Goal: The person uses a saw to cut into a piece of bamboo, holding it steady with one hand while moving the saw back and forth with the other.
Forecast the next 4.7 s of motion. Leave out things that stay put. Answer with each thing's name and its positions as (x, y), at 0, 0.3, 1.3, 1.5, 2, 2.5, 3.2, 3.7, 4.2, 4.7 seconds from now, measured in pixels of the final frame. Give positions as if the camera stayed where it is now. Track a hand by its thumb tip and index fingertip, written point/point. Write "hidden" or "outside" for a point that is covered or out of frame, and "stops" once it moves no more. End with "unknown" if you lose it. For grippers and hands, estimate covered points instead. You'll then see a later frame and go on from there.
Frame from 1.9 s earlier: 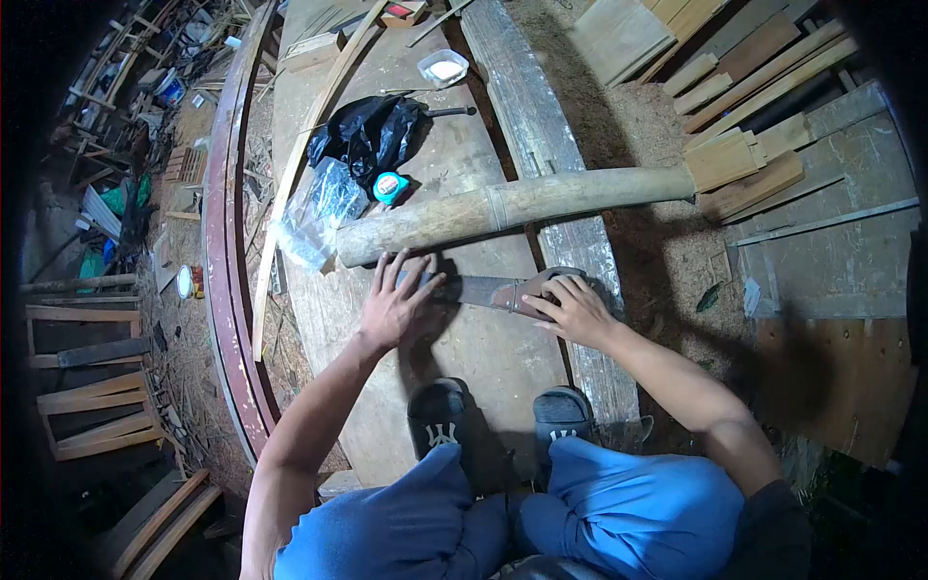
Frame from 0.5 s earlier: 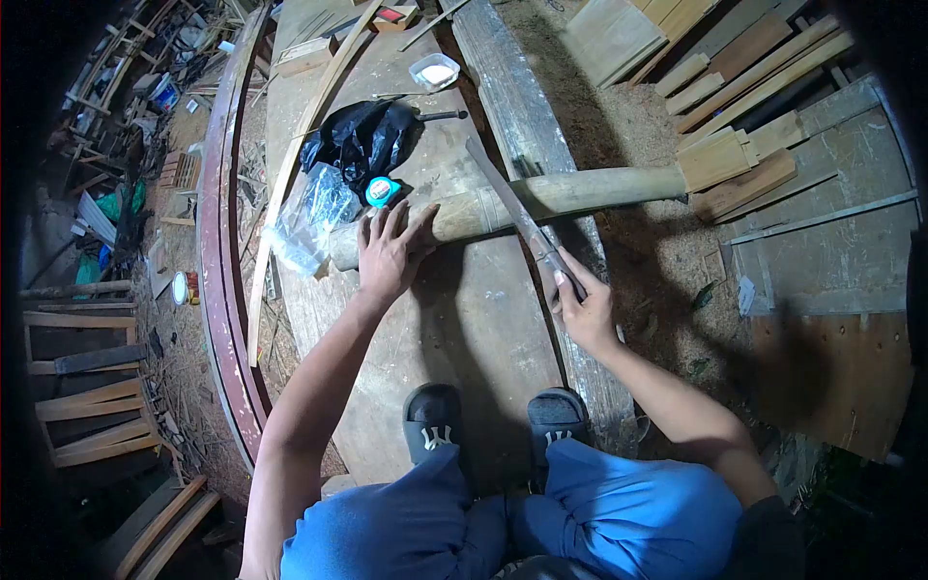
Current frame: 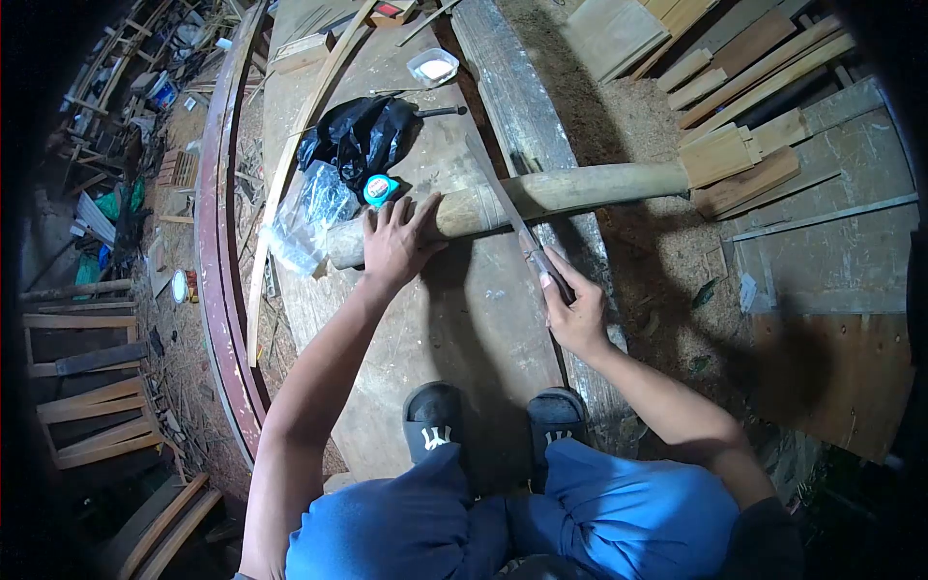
hand saw with brown handle: (519, 226) (514, 224) (504, 199) (502, 191) (492, 170) (510, 205) (515, 208) (513, 201) (508, 202) (513, 213)
left hand: (442, 240)/(437, 189) (459, 237)/(446, 184) (474, 222)/(453, 179) (472, 222)/(451, 178) (475, 215)/(456, 170) (477, 222)/(453, 179) (470, 228)/(449, 181) (476, 214)/(449, 170) (478, 215)/(445, 181) (474, 219)/(443, 186)
right hand: (545, 275)/(546, 245) (542, 273)/(541, 246) (537, 264)/(534, 230) (534, 249)/(531, 216) (524, 212)/(524, 182) (547, 271)/(547, 241) (549, 271)/(551, 239) (544, 262)/(548, 226) (539, 269)/(540, 230) (538, 284)/(540, 243)

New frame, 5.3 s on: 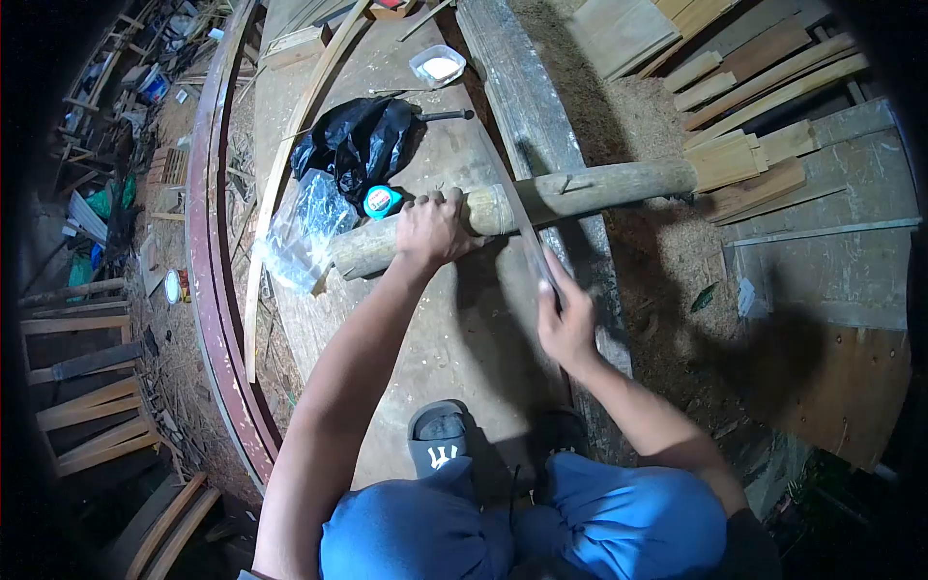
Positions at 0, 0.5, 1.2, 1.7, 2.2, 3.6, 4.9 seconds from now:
hand saw with brown handle: (519, 212) (519, 204) (536, 205) (528, 228) (522, 225) (516, 209) (532, 228)
right hand: (545, 282)/(548, 244) (544, 259)/(545, 222) (557, 265)/(561, 233) (553, 293)/(558, 260) (548, 290)/(550, 255) (542, 267)/(543, 238) (566, 308)/(577, 289)

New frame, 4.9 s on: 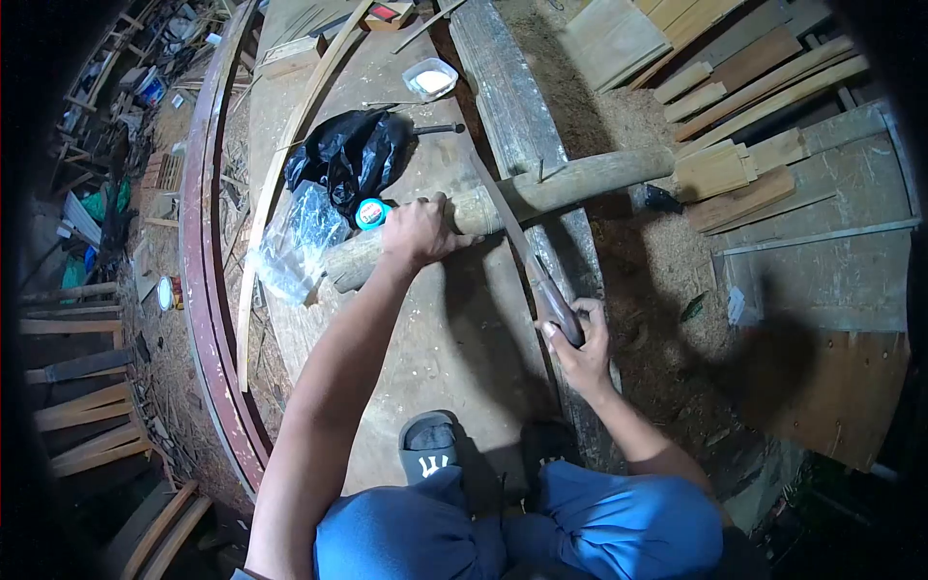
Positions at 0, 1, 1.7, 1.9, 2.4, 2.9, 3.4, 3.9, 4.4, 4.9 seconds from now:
hand saw with brown handle: (521, 242) (520, 259) (516, 243) (506, 218) (512, 227) (492, 181) (517, 222) (509, 218) (506, 213) (512, 232)
left hand: (478, 236)/(436, 208) (467, 241)/(442, 200) (469, 236)/(443, 202) (471, 238)/(443, 202) (469, 239)/(442, 204) (471, 234)/(442, 200) (469, 238)/(440, 201) (472, 235)/(436, 201) (468, 231)/(439, 185) (463, 226)/(435, 191)
right hand: (554, 320)/(565, 301) (551, 316)/(550, 352) (549, 295)/(550, 337) (540, 273)/(539, 315) (550, 276)/(550, 322) (537, 226)/(540, 279) (555, 277)/(554, 314) (547, 274)/(546, 310) (541, 268)/(538, 307) (548, 286)/(547, 330)

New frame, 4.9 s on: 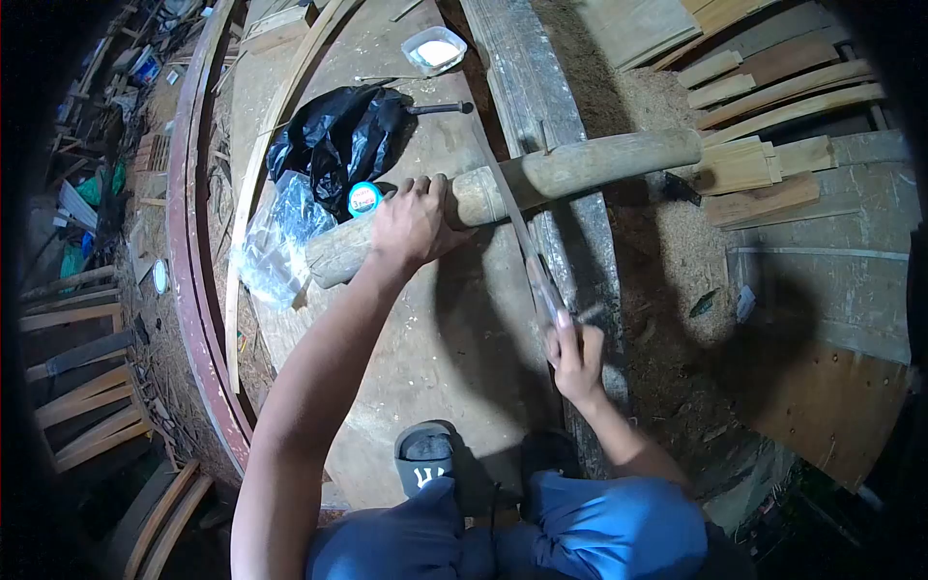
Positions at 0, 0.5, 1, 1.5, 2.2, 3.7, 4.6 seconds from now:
hand saw with brown handle: (525, 241) (530, 260) (530, 259) (510, 205) (506, 194) (513, 206) (541, 229)
left hand: (468, 227)/(436, 185) (468, 228)/(440, 179) (470, 228)/(443, 177) (476, 228)/(437, 183) (497, 201)/(450, 170) (493, 213)/(456, 161) (494, 218)/(459, 165)
right hand: (562, 310)/(558, 354) (560, 331)/(557, 371) (567, 328)/(563, 371) (543, 272)/(548, 321) (541, 258)/(545, 304) (552, 267)/(554, 313) (573, 305)/(565, 338)

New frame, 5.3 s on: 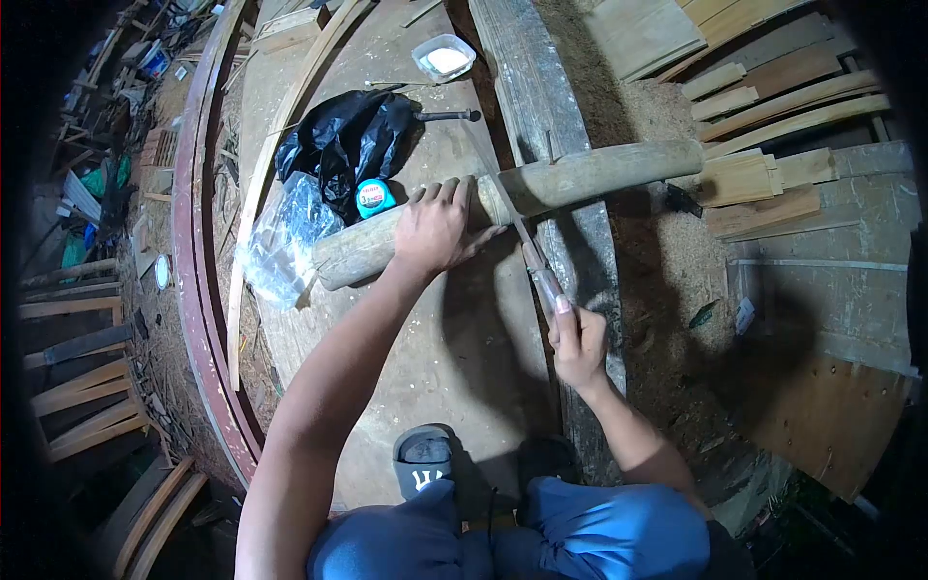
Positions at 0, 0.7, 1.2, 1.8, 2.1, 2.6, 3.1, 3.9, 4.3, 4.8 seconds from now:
hand saw with brown handle: (522, 231) (530, 230) (530, 231) (528, 233) (527, 235) (523, 232) (537, 260) (553, 312) (525, 235) (550, 300)
thick bamboo pole: (508, 194) (507, 194) (507, 194) (506, 195) (507, 195) (507, 190) (510, 205) (511, 230) stops
left hand: (500, 226)/(466, 172) (498, 226)/(466, 173) (496, 225)/(465, 173) (499, 227)/(465, 174) (498, 225)/(465, 172) (500, 224)/(457, 175) (485, 246)/(455, 195) (483, 268)/(451, 224) stops
right hand: (561, 297)/(560, 337) (570, 297)/(565, 337) (566, 304)/(559, 339) (564, 305)/(558, 340) (563, 306)/(559, 341) (561, 301)/(561, 346) (577, 331)/(574, 373) (585, 381)/(581, 419) (565, 306)/(563, 348) (582, 372)/(578, 410)

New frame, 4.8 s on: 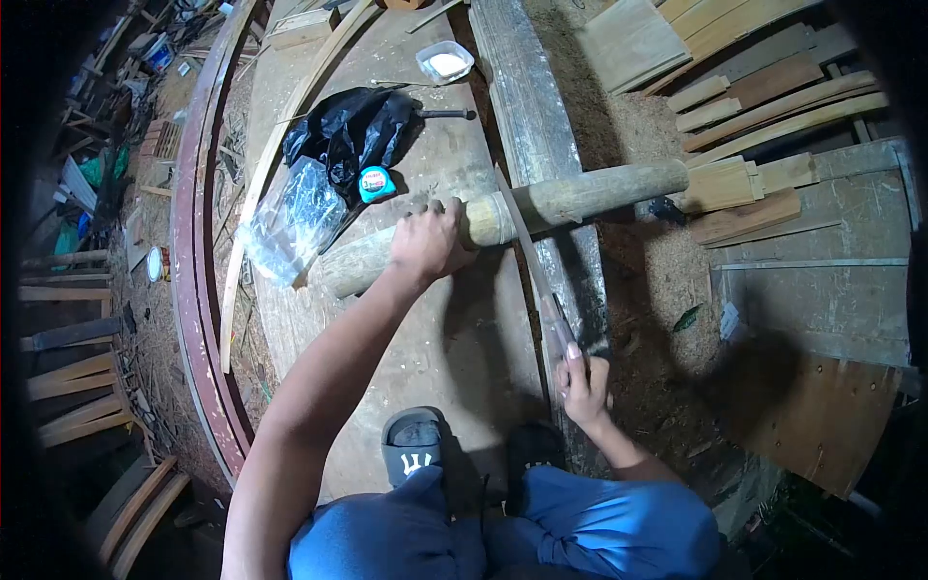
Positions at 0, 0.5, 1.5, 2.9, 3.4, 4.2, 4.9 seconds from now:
hand saw with brown handle: (538, 277) (532, 270) (507, 202) (508, 201) (510, 207) (554, 304) (541, 304)
right hand: (570, 344)/(567, 384) (561, 338)/(556, 376) (538, 262)/(537, 301) (539, 259)/(537, 299) (534, 258)/(534, 296) (571, 374)/(571, 398) (554, 389)/(554, 396)

